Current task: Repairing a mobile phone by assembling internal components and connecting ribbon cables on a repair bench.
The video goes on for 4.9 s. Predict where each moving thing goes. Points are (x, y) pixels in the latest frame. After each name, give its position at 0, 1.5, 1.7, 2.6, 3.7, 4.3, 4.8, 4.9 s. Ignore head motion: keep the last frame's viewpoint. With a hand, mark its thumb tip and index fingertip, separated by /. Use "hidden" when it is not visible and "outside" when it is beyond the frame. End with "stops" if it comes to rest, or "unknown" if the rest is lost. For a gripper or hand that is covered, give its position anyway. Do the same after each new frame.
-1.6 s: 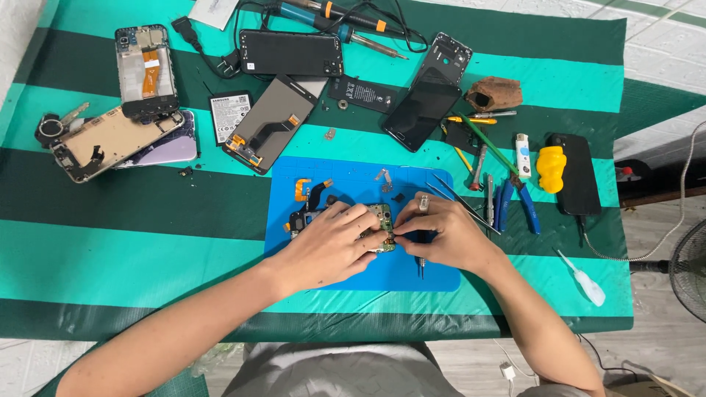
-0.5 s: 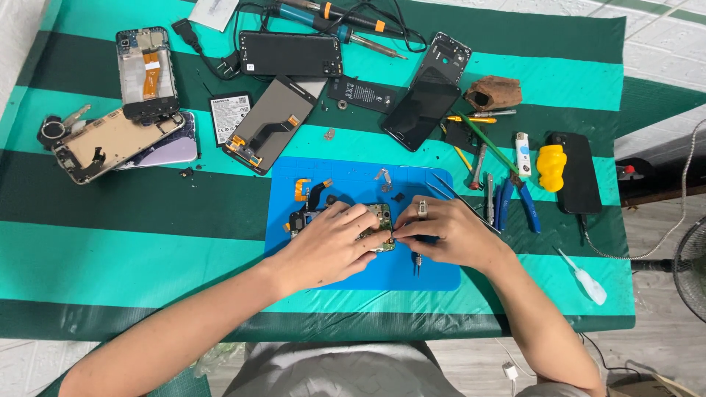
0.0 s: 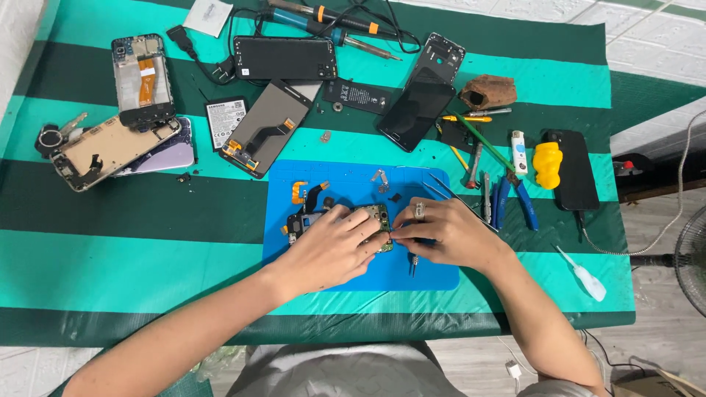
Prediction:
left hand: (373, 254)/(378, 241) (373, 251)/(374, 237) (373, 251)/(374, 237) (372, 251)/(376, 243) (378, 243)/(374, 236) (383, 240)/(374, 239) stops

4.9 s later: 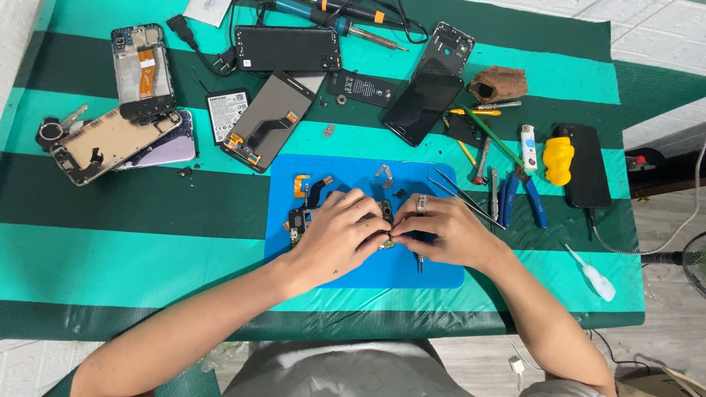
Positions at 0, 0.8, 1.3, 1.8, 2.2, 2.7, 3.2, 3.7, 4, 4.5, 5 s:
left hand: (387, 232)/(380, 234) (376, 234)/(374, 239) (369, 236)/(376, 240) (369, 237)/(377, 238) (372, 239)/(377, 239) (370, 242)/(376, 238) (366, 244)/(382, 236) (364, 241)/(383, 236) (365, 239)/(379, 237) (373, 246)/(379, 238) (373, 246)/(375, 241)
right hand: (397, 233)/(396, 238) (401, 234)/(395, 234) (402, 231)/(397, 234) (402, 230)/(399, 237) (401, 230)/(399, 242) (403, 237)/(399, 241) (402, 239)/(396, 244) (401, 243)/(401, 248) (403, 244)/(398, 247) stops

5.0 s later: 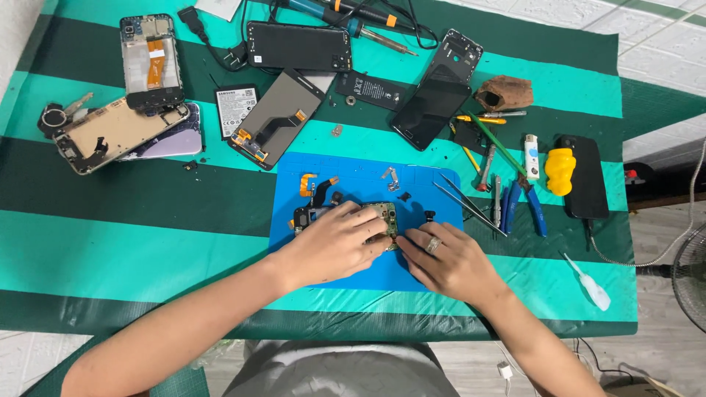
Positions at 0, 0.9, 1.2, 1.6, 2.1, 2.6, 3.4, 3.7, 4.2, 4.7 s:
opened phone chassis with green circuit board: (349, 226) (349, 226) (351, 227) (350, 225) (375, 215) (374, 229) (365, 232) (359, 224) (351, 219) (351, 218)
left hand: (378, 248)/(379, 243) (380, 251)/(384, 239) (368, 255)/(378, 207) (371, 259)/(387, 203) (383, 224)/(368, 162) (387, 224)/(368, 167) (379, 224)/(371, 199) (374, 218)/(363, 195) (365, 207)/(348, 190) (366, 207)/(347, 190)
right hand: (406, 251)/(399, 246) (399, 256)/(394, 246) (411, 243)/(407, 235) (436, 197)/(432, 179) (402, 215)/(400, 214) (407, 219)/(399, 189) (380, 237)/(390, 237) (385, 238)/(395, 240) (389, 238)/(399, 244) (396, 235)/(403, 239)

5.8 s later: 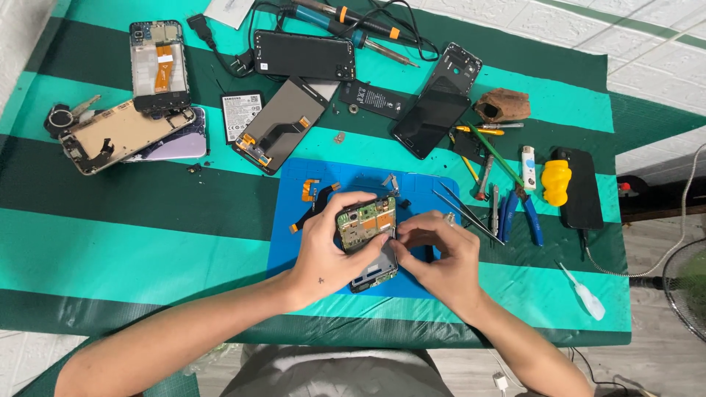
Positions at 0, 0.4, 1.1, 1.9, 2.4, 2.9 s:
opened phone chassis with green circuit board: (368, 240) (379, 248) (382, 251) (365, 240) stops
left hand: (380, 235)/(374, 194) (378, 253)/(395, 212) (380, 254)/(398, 212) (367, 239)/(365, 179) (367, 241)/(375, 188) (373, 237)/(374, 188)
right hand: (390, 244)/(397, 230) (398, 238)/(407, 243) (404, 238)/(408, 249) (400, 238)/(401, 232) stops

